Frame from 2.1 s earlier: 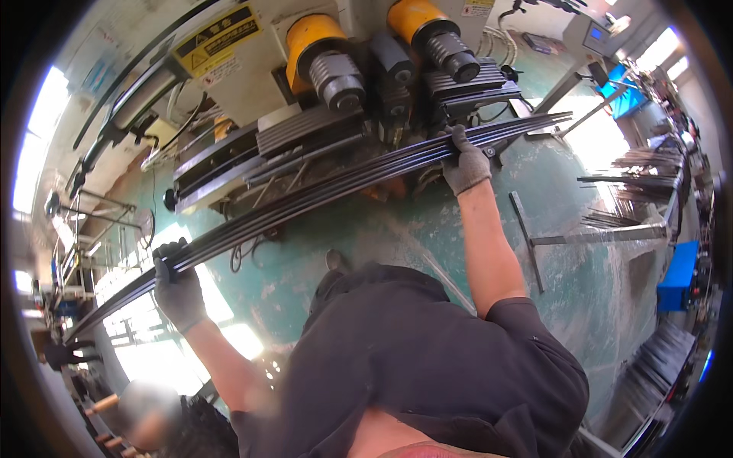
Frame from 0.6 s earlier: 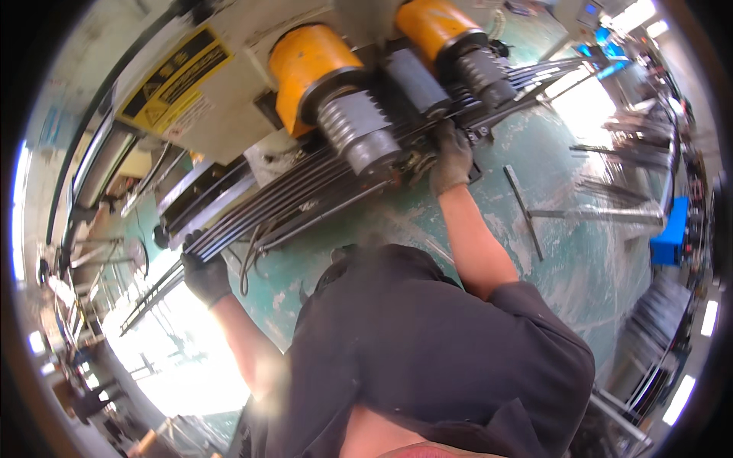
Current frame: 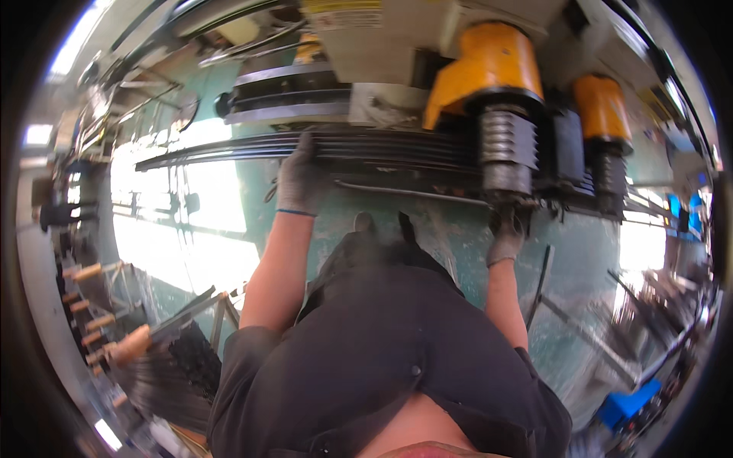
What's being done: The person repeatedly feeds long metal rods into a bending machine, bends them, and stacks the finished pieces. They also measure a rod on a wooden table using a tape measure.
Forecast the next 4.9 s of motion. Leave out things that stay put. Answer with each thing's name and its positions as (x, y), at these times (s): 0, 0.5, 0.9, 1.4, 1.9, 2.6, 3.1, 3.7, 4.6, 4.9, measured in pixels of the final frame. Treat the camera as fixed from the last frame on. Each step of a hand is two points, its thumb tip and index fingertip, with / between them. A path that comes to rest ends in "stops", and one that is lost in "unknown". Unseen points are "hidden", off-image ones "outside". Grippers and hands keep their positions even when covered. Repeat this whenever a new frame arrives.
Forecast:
bundle of long dark metal rods: (464, 155) (326, 158) (160, 176) (171, 180) (228, 172) (545, 172) (545, 172) (545, 172) (582, 197) (584, 199)
left hand: (306, 133)/(327, 127) (167, 159)/(174, 150) (142, 166)/(145, 160) (144, 166)/(147, 158) (141, 165)/(149, 158) (292, 198)/(294, 194) (331, 193)/(333, 184) (302, 181)/(302, 178) (146, 61)/(169, 50) outside
right hand: (508, 210)/(507, 207) (485, 245)/(477, 251) (442, 269)/(437, 276) (435, 256)/(437, 260) (427, 260)/(430, 265) (469, 236)/(469, 236) (479, 229)/(480, 235) (519, 221)/(514, 213) (569, 155)/(565, 149) (574, 153)/(575, 145)

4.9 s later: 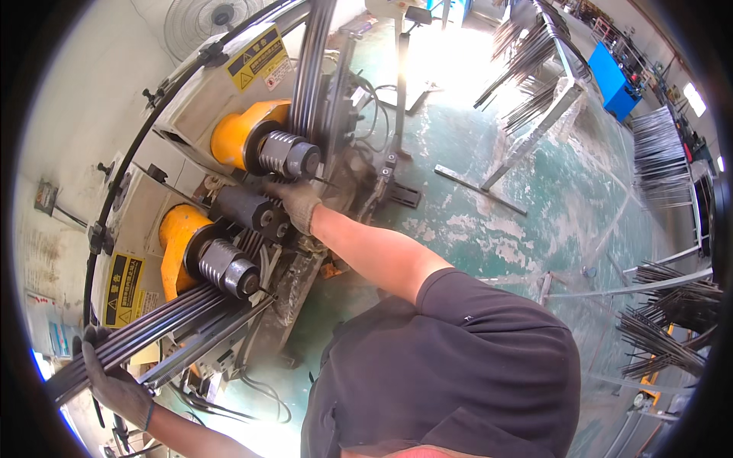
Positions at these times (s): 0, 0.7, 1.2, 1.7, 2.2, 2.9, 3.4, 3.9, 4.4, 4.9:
bundle of long dark metal rods: (266, 212) (264, 211) (265, 210) (264, 213) (260, 219) (267, 223) (271, 221) (307, 203) (545, 152) (590, 107)
left hand: (83, 345)/(81, 330) (86, 210)/(80, 206) (85, 213)/(79, 207) (85, 213)/(77, 208) (75, 226)/(71, 222) (73, 254)/(70, 245) (78, 274)/(73, 259) (86, 362)/(79, 337) (350, 360)/(357, 353) (503, 225)/(495, 224)
right hand: (265, 186)/(267, 177) (265, 191)/(266, 177) (263, 191)/(265, 177) (263, 192)/(265, 175) (263, 188)/(265, 179) (272, 201)/(272, 198) (269, 203)/(266, 201) (283, 212)/(279, 207) (526, 137)/(524, 145) (581, 85)/(588, 81)

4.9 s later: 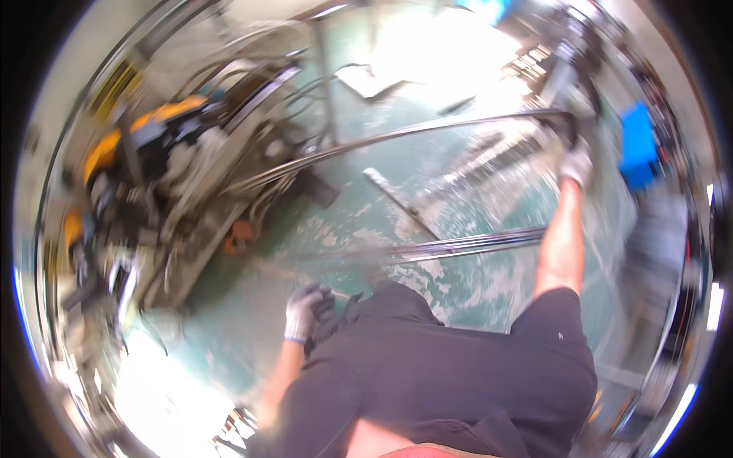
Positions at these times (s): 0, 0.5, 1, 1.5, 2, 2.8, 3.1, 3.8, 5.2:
bundle of long dark metal rods: (573, 172) (567, 94) hidden hidden hidden hidden hidden hidden hidden
bundle of long dark metal rods: hidden hidden hidden hidden hidden hidden hidden outside (138, 346)
left hand: (317, 294)/(320, 285) (294, 314)/(290, 307) (235, 432)/(230, 428) outside outside outside outside outside (120, 399)/(116, 392)
right hand: (562, 139)/(579, 137) (522, 84)/(528, 78) (307, 303)/(307, 293) (182, 428)/(173, 420) outside outside outside outside (167, 288)/(162, 282)

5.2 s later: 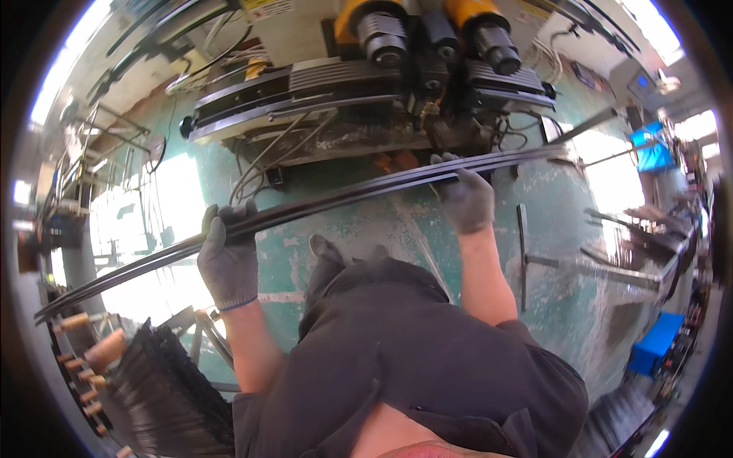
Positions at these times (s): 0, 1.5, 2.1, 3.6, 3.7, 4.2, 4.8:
bundle of long dark metal rods: (372, 187) (427, 91) (446, 93) (133, 82) (136, 84) (135, 86) (165, 78)
left hand: (217, 221)/(216, 205) (218, 104)/(227, 97) (214, 107)/(225, 99) (110, 177)/(117, 173) (110, 174)/(119, 168) (108, 174)/(118, 170) (124, 169)/(123, 161)
right hand: (463, 171)/(455, 157) (464, 72)/(456, 73) (476, 88)/(471, 87) (406, 227)/(404, 236) (409, 222)/(409, 232) (379, 207)/(380, 216) (377, 214)/(383, 219)

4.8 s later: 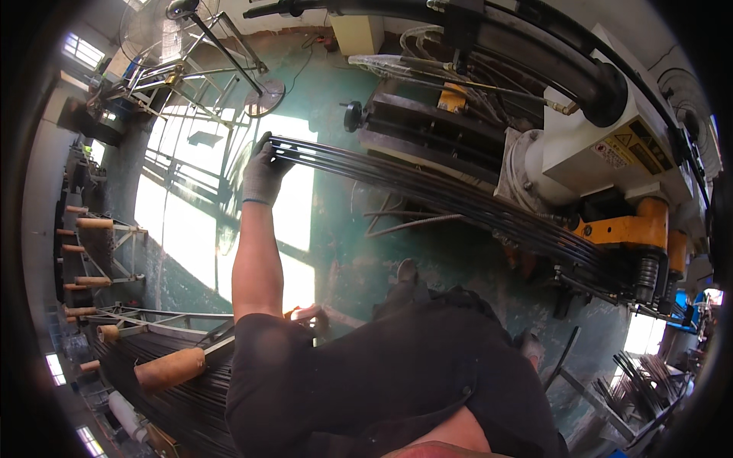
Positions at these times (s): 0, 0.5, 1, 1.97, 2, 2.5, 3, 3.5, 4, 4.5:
bundle of long dark metal rods: (607, 273) (614, 271) (631, 282) (639, 280) (639, 280) (639, 280) (639, 280) (648, 279) (656, 296) (646, 294)
left hand: (276, 149)/(274, 134) (296, 155)/(291, 144) (256, 138)/(269, 132) (447, 250)/(448, 240) (459, 256)/(461, 248) (491, 248)/(487, 238) (514, 252)/(509, 242) (523, 213)/(525, 197) (653, 199)/(649, 162) unknown
right hand: (523, 332)/(522, 336) (528, 334)/(521, 335) (526, 331)/(521, 336) (551, 321)/(549, 324) (556, 318)/(553, 321) (548, 340)/(542, 344) (608, 311)/(612, 303) (646, 284)/(644, 274) (648, 270)/(648, 265) (649, 263)/(649, 258)

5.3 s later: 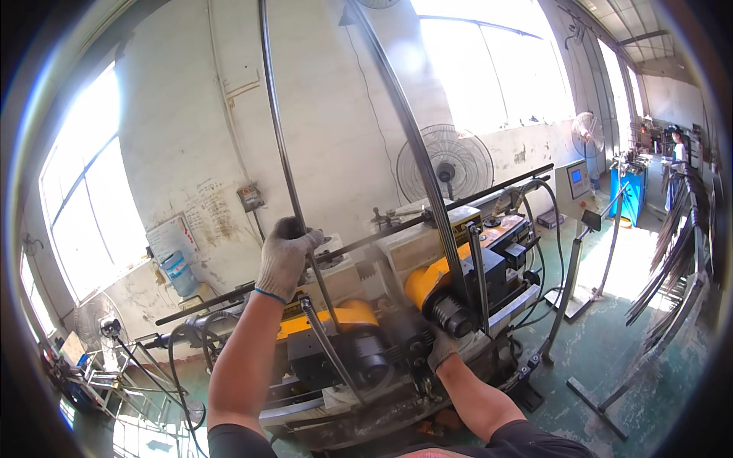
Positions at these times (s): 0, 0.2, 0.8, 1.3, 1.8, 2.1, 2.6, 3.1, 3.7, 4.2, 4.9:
bundle of long dark metal rods: (412, 349) (414, 348) (415, 344) (413, 345) (414, 349) (409, 348) (418, 353) (538, 372) hidden (706, 259) hidden
left hand: (319, 234)/(312, 230) (320, 231)/(310, 223) (322, 228)/(308, 218) (307, 243)/(298, 232) (303, 254)/(297, 241) (292, 254)/(286, 244) (295, 251)/(290, 242) (277, 402)/(268, 387) outside/(535, 457) (594, 418)/(588, 417) outside
right hand: (428, 322)/(428, 320) (430, 321)/(430, 319) (428, 322)/(429, 321) (432, 331)/(429, 330) (432, 334)/(426, 335) (426, 335)/(419, 337) (426, 335)/(423, 334) (527, 364)/(523, 368) (705, 286)/(706, 285) (705, 251)/(704, 251) (588, 440)/(589, 433)

